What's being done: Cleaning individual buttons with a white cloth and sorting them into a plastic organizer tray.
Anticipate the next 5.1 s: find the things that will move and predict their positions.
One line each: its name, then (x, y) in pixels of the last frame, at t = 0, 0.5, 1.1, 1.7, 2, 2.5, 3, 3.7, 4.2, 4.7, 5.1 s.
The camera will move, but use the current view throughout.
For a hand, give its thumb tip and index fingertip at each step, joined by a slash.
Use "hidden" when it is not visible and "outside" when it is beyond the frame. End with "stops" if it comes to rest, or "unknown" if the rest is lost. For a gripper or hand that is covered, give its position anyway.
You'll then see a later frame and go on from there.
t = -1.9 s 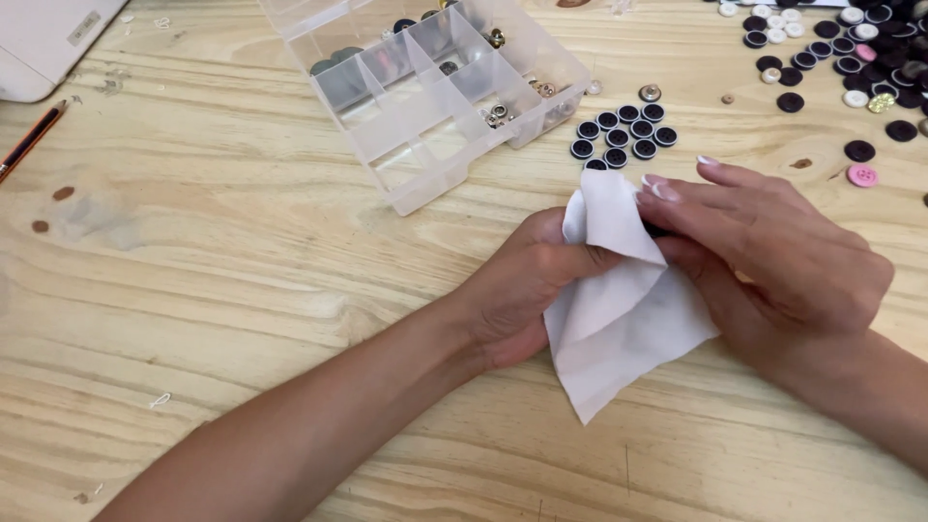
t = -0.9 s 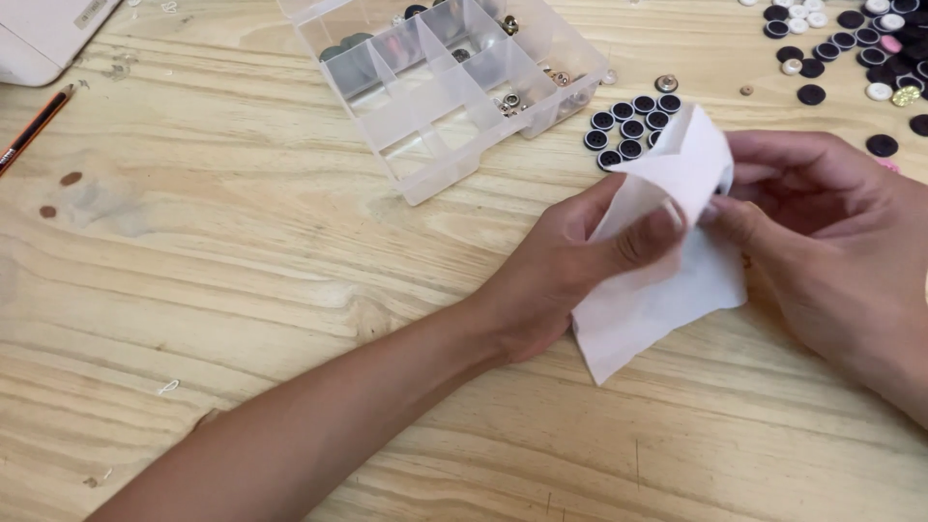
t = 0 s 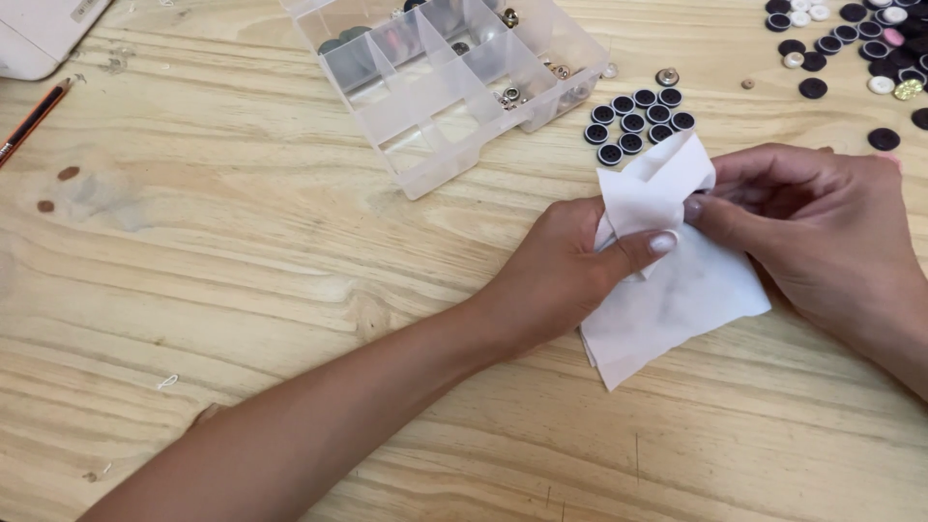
white cloth: (673, 268) (671, 269) (664, 264) (669, 269) (669, 267) (677, 268) (672, 267) (702, 320) (662, 248) (651, 267) (660, 279)
black button with white rim: (697, 196) (695, 191) (692, 185) (689, 190) (686, 193) (699, 200) (710, 205) (683, 142) stops
left hand: (670, 235)/(651, 258) (672, 239)/(660, 257) (666, 230)/(669, 227) (679, 243)/(682, 235) (679, 219)/(685, 231) (667, 229)/(663, 248) (668, 240)/(669, 250) (702, 315)/(626, 310) (654, 225)/(663, 187) (644, 208)/(659, 201) (649, 190)/(668, 219)
right hand: (688, 202)/(694, 178) (688, 210)/(707, 187) (689, 193)/(684, 164) (688, 206)/(701, 174) (687, 203)/(696, 173) (691, 210)/(700, 180) (729, 203)/(706, 151) (705, 156)/(690, 141) unknown

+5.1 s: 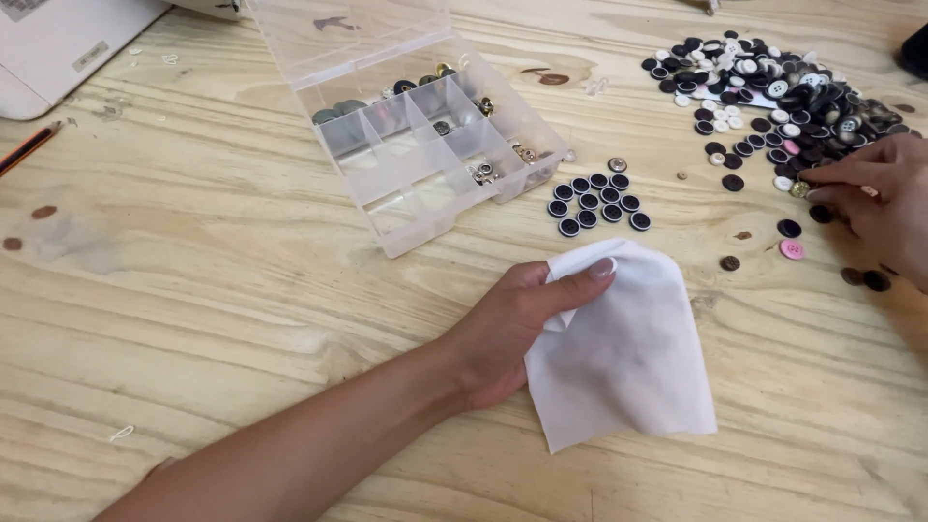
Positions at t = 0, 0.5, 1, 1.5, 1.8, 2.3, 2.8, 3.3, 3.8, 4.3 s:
white cloth: (621, 348) (619, 324) (615, 326) (618, 344) (629, 337) (625, 375) (590, 390) (602, 371) (613, 381) (616, 379)
black button with white rim: hidden (801, 162) (635, 291) (652, 293) (641, 289) (620, 311) (623, 310) (625, 310) (627, 309) (638, 313)
left hand: (610, 270)/(627, 294) (567, 227)/(625, 251) (597, 339)/(607, 294) (614, 311)/(610, 275) (608, 314)/(635, 297) (625, 317)/(633, 315) (630, 299)/(587, 333) (620, 301)/(616, 323) (625, 316)/(636, 311) (640, 331)/(633, 322)
right hand: (819, 181)/(810, 171) (814, 162)/(799, 163) (660, 293)/(642, 280) (675, 291)/(658, 280) (663, 290)/(655, 272) (661, 291)/(648, 260) (641, 324)/(612, 277) (650, 322)/(625, 275) (649, 325)/(626, 279) (652, 313)/(635, 287)

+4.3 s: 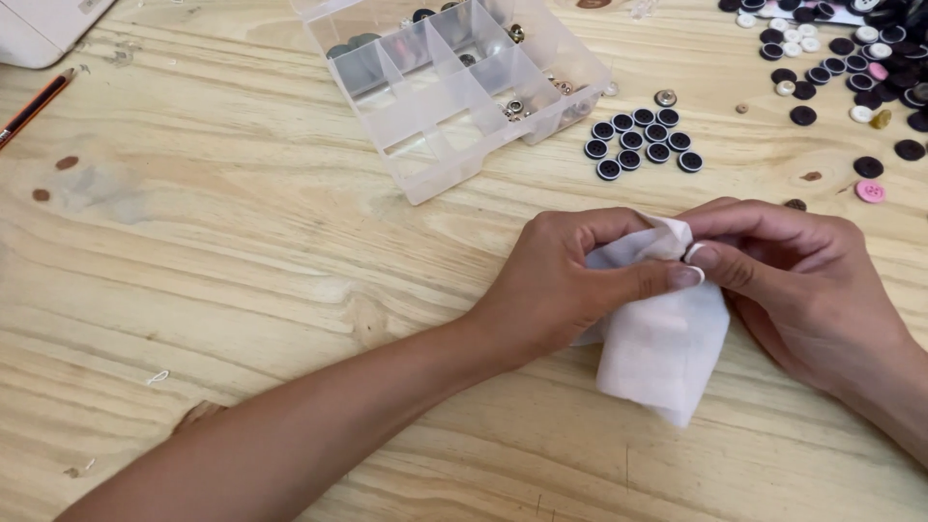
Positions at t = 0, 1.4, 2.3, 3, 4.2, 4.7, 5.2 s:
white cloth: (660, 326) (664, 294) (686, 287) (679, 298) (666, 299) (677, 312) (673, 316)
left hand: (691, 273)/(681, 265) (664, 222)/(689, 234) (647, 214)/(670, 230) (672, 237)/(668, 241) (661, 240)/(686, 245) (671, 254)/(689, 267) (673, 261)/(685, 277)
right hand: (700, 258)/(681, 229) (695, 233)/(676, 196) (660, 220)/(648, 198) (706, 250)/(672, 224) (692, 271)/(687, 245) (700, 263)/(687, 233) (698, 260)/(685, 243)

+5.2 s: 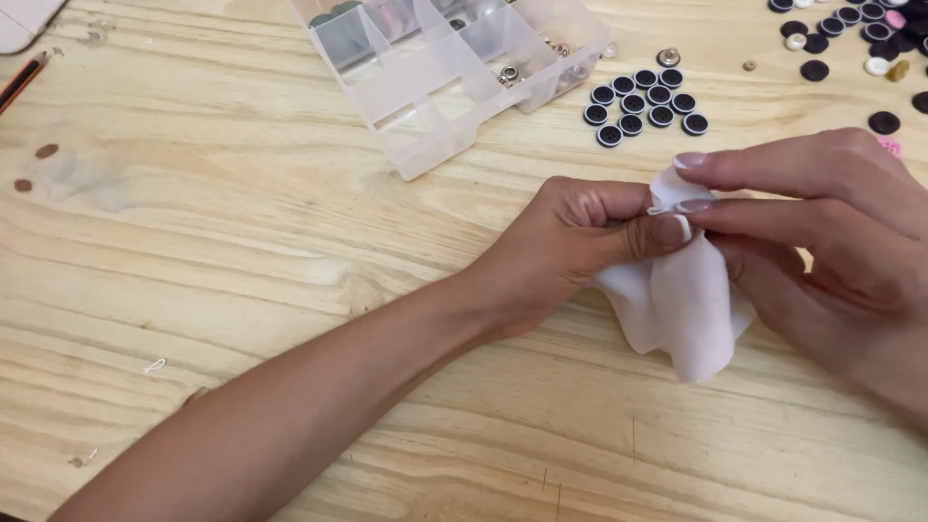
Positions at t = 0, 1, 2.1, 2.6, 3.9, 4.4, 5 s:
left hand: (682, 229)/(694, 246) (687, 233)/(697, 243) (685, 239)/(689, 251) (688, 223)/(700, 236) (689, 232)/(681, 253) (685, 221)/(680, 249) (683, 237)/(673, 244)
right hand: (708, 228)/(694, 210) (725, 225)/(697, 213) (718, 231)/(670, 200) (727, 219)/(712, 211) (711, 222)/(668, 202) (705, 227)/(664, 198) (699, 267)/(685, 206)

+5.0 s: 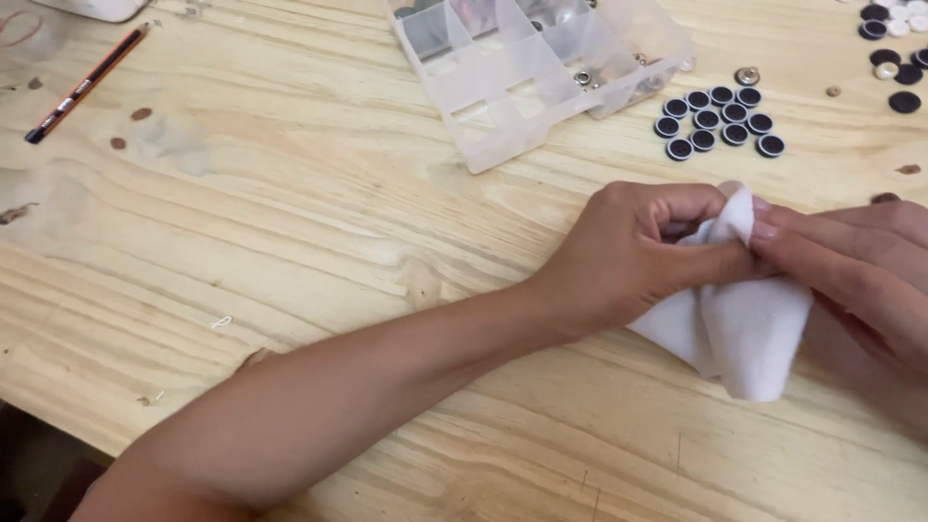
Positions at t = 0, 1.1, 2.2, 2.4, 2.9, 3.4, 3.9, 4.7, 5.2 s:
white cloth: (737, 307) (711, 331) (708, 310) (708, 305) (705, 288) (719, 262) (709, 272) stops
black button with white rim: hidden hidden hidden hidden (740, 228) (777, 207) hidden hidden hidden
left hand: (760, 257)/(746, 263) (732, 276)/(654, 249) (665, 264)/(652, 270) (677, 258)/(633, 246) (686, 228)/(649, 230) (725, 238)/(748, 190) (743, 233)/(747, 204) (710, 225)/(721, 201) (717, 223)/(722, 198)
right hand: (765, 290)/(759, 227) (760, 162)/(735, 140) outside outside (748, 231)/(771, 209) (779, 214)/(815, 178) (766, 226)/(780, 194) unknown

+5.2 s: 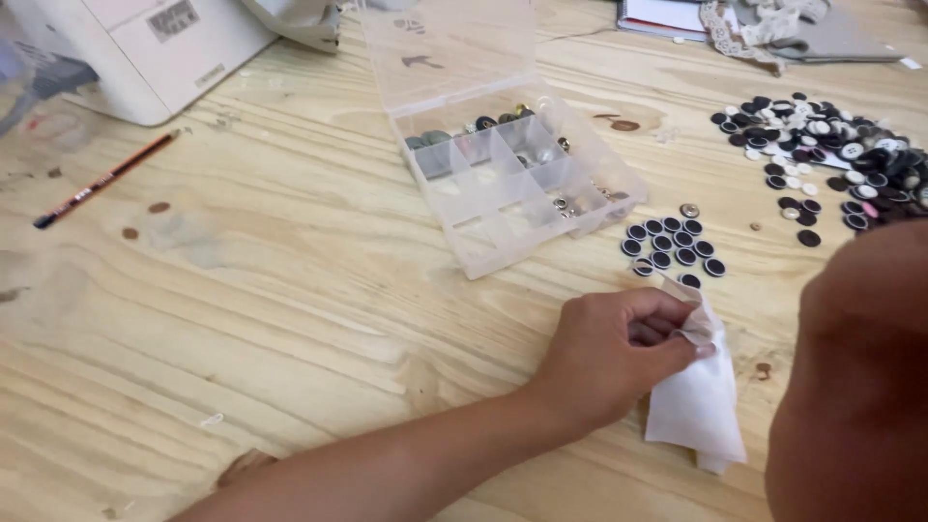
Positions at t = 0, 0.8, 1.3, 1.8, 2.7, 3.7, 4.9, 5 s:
white cloth: (697, 389) (690, 354) (692, 366) (702, 372) (694, 384) (694, 371) (694, 333) (689, 325)
left hand: (707, 348)/(707, 324) (694, 337)/(693, 313) (711, 344)/(695, 328) (721, 354)/(698, 343) (708, 361)/(711, 349) (678, 348)/(687, 360) (676, 339)/(693, 318) (677, 346)/(697, 317)

